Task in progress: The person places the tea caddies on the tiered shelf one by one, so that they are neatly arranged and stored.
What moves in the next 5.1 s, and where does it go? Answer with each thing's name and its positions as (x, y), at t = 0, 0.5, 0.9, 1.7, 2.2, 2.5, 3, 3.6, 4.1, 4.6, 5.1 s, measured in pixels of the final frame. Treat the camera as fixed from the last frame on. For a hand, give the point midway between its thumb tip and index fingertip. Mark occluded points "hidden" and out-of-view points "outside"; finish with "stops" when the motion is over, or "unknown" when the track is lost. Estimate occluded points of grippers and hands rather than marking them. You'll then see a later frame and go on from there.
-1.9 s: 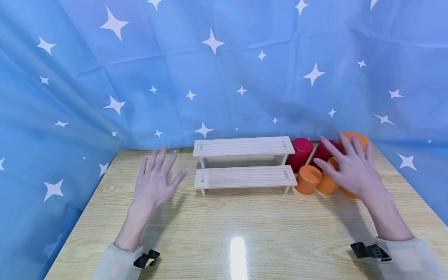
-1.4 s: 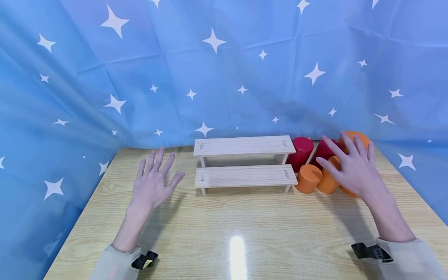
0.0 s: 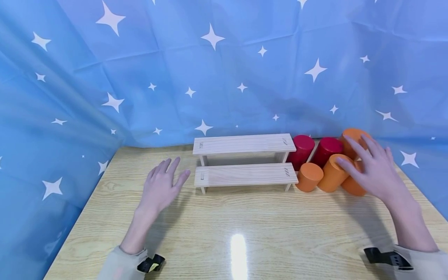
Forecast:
short wide orange tea caddy: (357, 180) (357, 180) (357, 180) (357, 180) (357, 174) (358, 174) (361, 169) (382, 152) (362, 150) (328, 155) (293, 161)
left hand: (188, 165) (196, 166) (200, 167) (207, 167) (210, 170) stops
right hand: (349, 149) (362, 150) (366, 152) (365, 163) (362, 171) (362, 171) (366, 166) (392, 146) (373, 145) (338, 153) (300, 160)

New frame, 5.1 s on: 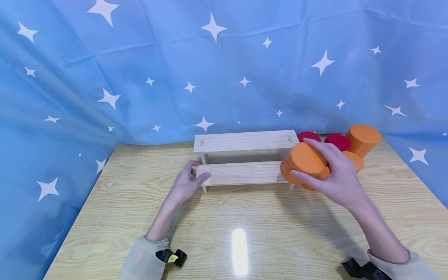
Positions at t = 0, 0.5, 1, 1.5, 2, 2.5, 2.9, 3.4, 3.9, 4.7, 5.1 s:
short wide orange tea caddy: (303, 163) (279, 169) (265, 168) (254, 168) (240, 168) (230, 167) (225, 166) stops
right hand: (306, 159) (281, 163) (266, 163) (253, 163) (240, 163) (228, 162) (223, 161) (223, 161) (230, 160) (260, 150) (284, 146)

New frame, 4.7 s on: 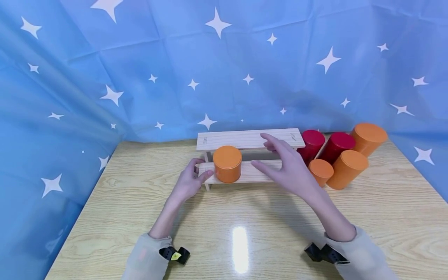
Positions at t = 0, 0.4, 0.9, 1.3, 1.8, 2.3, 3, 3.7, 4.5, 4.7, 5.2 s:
tall slim orange tea caddy: (348, 170) (348, 170) (348, 170) (348, 170) (348, 170) (348, 170) (344, 168) (348, 164) (346, 156) (332, 158) (310, 159)
right hand: (263, 149) (288, 145) (314, 144) (327, 146) (341, 148) (351, 154) (351, 160) (354, 156) (354, 148) (340, 151) (316, 151)

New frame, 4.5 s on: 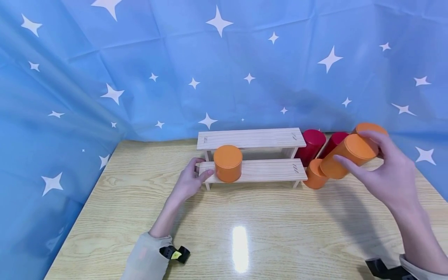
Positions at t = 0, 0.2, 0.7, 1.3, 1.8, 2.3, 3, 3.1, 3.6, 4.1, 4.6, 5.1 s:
tall slim orange tea caddy: (348, 156) (334, 158) (312, 159) (294, 161) (282, 159) (271, 158) (266, 157) stops
right hand: (356, 147) (341, 151) (317, 151) (298, 151) (283, 150) (272, 149) (266, 148) (265, 148) (266, 147) (277, 143) (296, 142) (313, 147)

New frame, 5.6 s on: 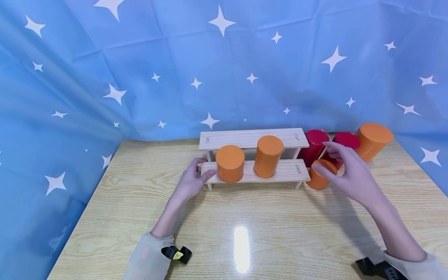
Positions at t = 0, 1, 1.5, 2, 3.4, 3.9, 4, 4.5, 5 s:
small orange tea caddy: (321, 175) (323, 174) (323, 174) (329, 164) (296, 164) (292, 163) stops
right hand: (324, 157) (326, 171) (328, 169) (336, 159) (300, 160) (297, 157) (297, 157) (306, 154) (327, 151)

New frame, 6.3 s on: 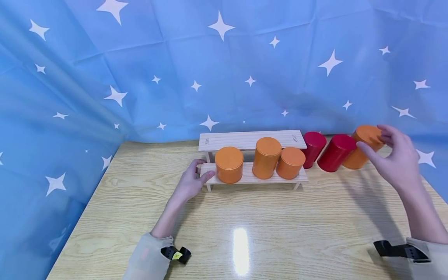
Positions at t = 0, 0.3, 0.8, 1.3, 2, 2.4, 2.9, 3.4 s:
large orange tea caddy: (364, 147) (364, 147) (365, 147) (366, 147) (388, 134) (390, 126) (373, 116) (341, 109)
right hand: (377, 134) (380, 132) (380, 136) (379, 140) (403, 125) (406, 114) (389, 105) (356, 98)

